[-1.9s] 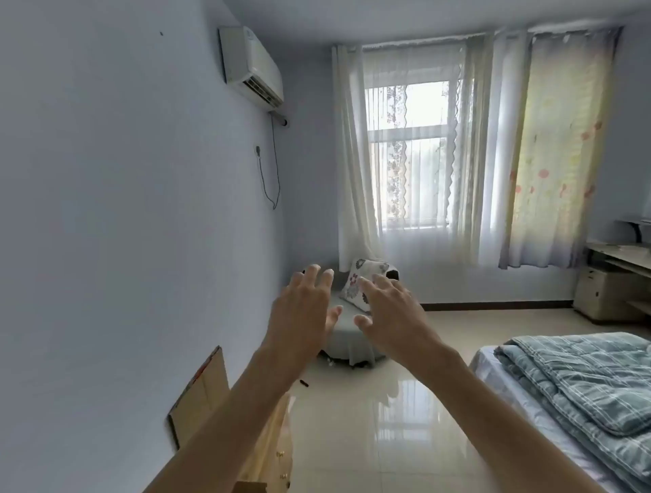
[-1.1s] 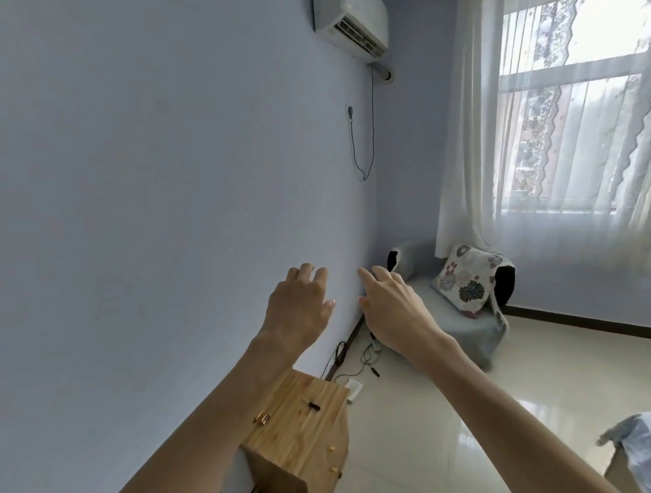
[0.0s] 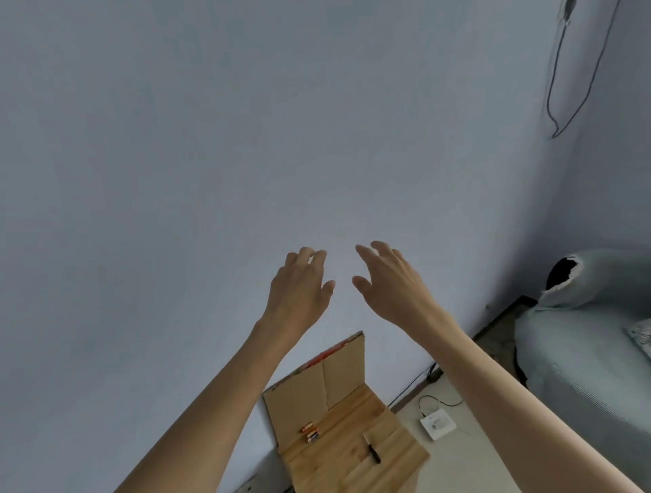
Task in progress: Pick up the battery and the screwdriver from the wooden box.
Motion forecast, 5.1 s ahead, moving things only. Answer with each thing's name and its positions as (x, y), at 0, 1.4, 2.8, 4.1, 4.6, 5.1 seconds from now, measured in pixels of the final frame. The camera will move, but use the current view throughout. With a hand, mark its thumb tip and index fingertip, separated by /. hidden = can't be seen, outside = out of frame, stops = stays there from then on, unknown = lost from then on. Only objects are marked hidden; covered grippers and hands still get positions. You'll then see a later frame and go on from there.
bunch of orange and blue batteries: (310, 432) (310, 432) (315, 442) (327, 408) (368, 335) (457, 293)
small black-handled screwdriver: (372, 451) (372, 451) (369, 448) (361, 419) (393, 348) (488, 306)
left hand: (333, 275)/(323, 248) (319, 431)/(312, 413) (323, 450)/(315, 436) (335, 414)/(331, 408) (374, 343)/(373, 335) (460, 303)/(461, 290)
right hand: (359, 273)/(363, 245) (368, 434)/(360, 417) (373, 447)/(371, 445) (364, 418)/(363, 419) (392, 343)/(392, 341) (487, 303)/(489, 298)

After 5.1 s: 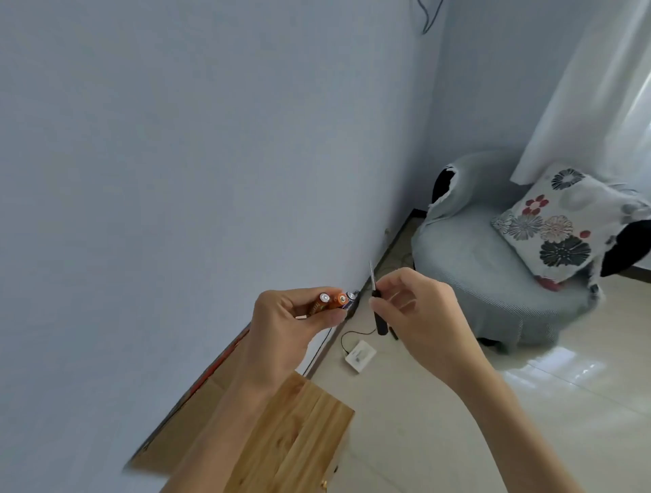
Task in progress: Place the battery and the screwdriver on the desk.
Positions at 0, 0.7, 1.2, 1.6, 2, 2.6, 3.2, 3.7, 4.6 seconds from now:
bunch of orange and blue batteries: (334, 301) outside outside outside outside outside hidden hidden hidden
small black-handled screwdriver: (378, 304) outside outside outside outside outside hidden hidden hidden
left hand: (341, 314)/(340, 293) outside outside outside outside outside unknown
right hand: (377, 300)/(377, 296) outside outside outside outside outside unknown

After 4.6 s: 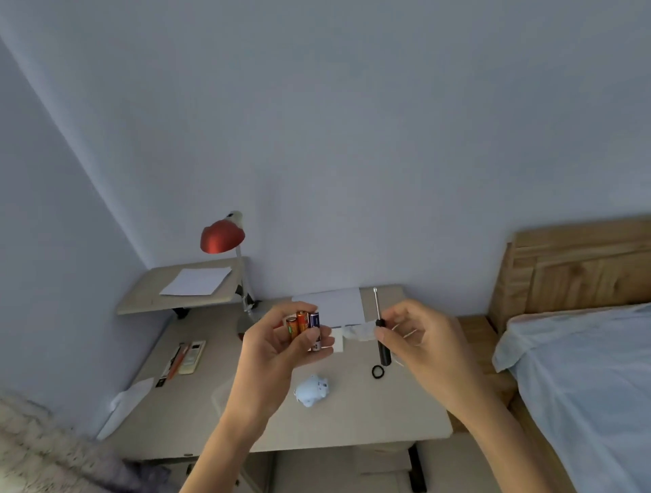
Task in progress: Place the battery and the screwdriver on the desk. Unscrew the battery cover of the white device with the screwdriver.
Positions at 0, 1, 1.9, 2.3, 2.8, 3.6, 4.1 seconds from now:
bunch of orange and blue batteries: (303, 327) (325, 333) (326, 345) stops
small black-handled screwdriver: (381, 331) (396, 377) (396, 392) (396, 386) (373, 339) (333, 363) (333, 382)
left hand: (311, 330)/(311, 312) (330, 340)/(331, 333) (330, 348)/(326, 343) (321, 342)/(314, 336) (317, 354)/(310, 329) (316, 403)/(318, 373) (316, 405)/(320, 383)
right hand: (378, 331)/(381, 325) (395, 374)/(395, 370) (398, 398)/(398, 396) (399, 390)/(397, 390) (370, 341)/(369, 340) (332, 363)/(328, 363) (332, 382)/(328, 382)

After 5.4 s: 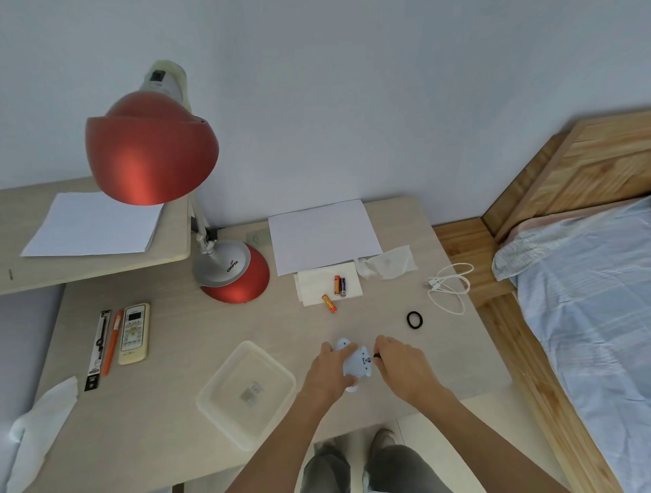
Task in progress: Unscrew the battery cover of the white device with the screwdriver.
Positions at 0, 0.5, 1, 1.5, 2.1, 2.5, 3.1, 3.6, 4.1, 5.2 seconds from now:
small black-handled screwdriver: (376, 356) (376, 358) (374, 356) (375, 353) (375, 350) (377, 353) (378, 353) (397, 341) (438, 346) (441, 358)
right hand: (382, 354)/(383, 355) (381, 358)/(381, 352) (376, 350)/(387, 353) (375, 346)/(386, 350) (376, 346)/(385, 351) (380, 351)/(383, 349) (377, 352)/(382, 350) (389, 333)/(400, 347) (436, 348)/(439, 354) (365, 377)/(358, 354)

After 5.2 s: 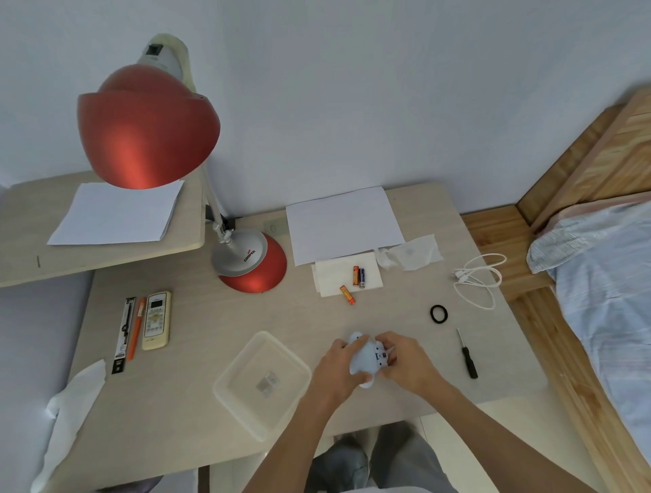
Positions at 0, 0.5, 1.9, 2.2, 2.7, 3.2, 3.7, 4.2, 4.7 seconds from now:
left hand: (372, 371)/(364, 333) (340, 372)/(355, 335) (346, 380)/(375, 345) (346, 379)/(375, 345) (345, 376)/(381, 352) (341, 381)/(378, 354) (345, 382)/(376, 350) (357, 386)/(369, 346) (361, 395)/(369, 363)
right hand: (384, 372)/(377, 348) (388, 367)/(377, 356) (379, 361)/(373, 344) stops

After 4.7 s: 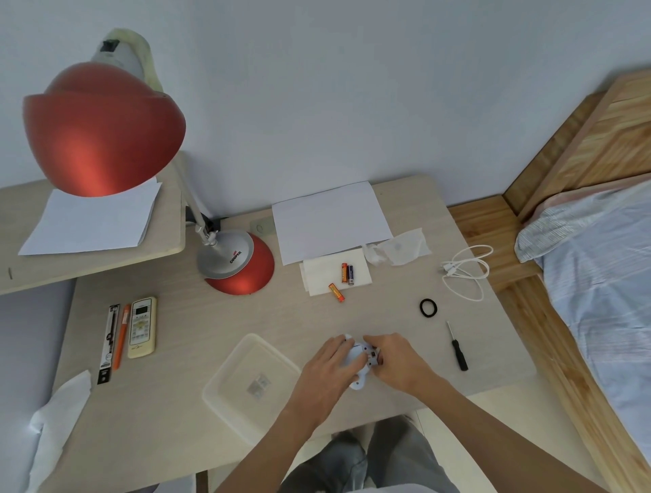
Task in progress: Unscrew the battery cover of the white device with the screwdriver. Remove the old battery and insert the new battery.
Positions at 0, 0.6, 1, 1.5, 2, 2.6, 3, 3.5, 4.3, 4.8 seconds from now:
white battery cover: (355, 356) (357, 354) (326, 360) (252, 374) (257, 382) stops
left hand: (353, 393)/(360, 360) (351, 404)/(365, 362) (342, 387)/(344, 345) (261, 394)/(261, 364) (263, 389)/(260, 364) (345, 383)/(355, 353) (339, 383)/(356, 348) (336, 377)/(359, 346) (340, 380)/(361, 346) (352, 358)/(357, 339)

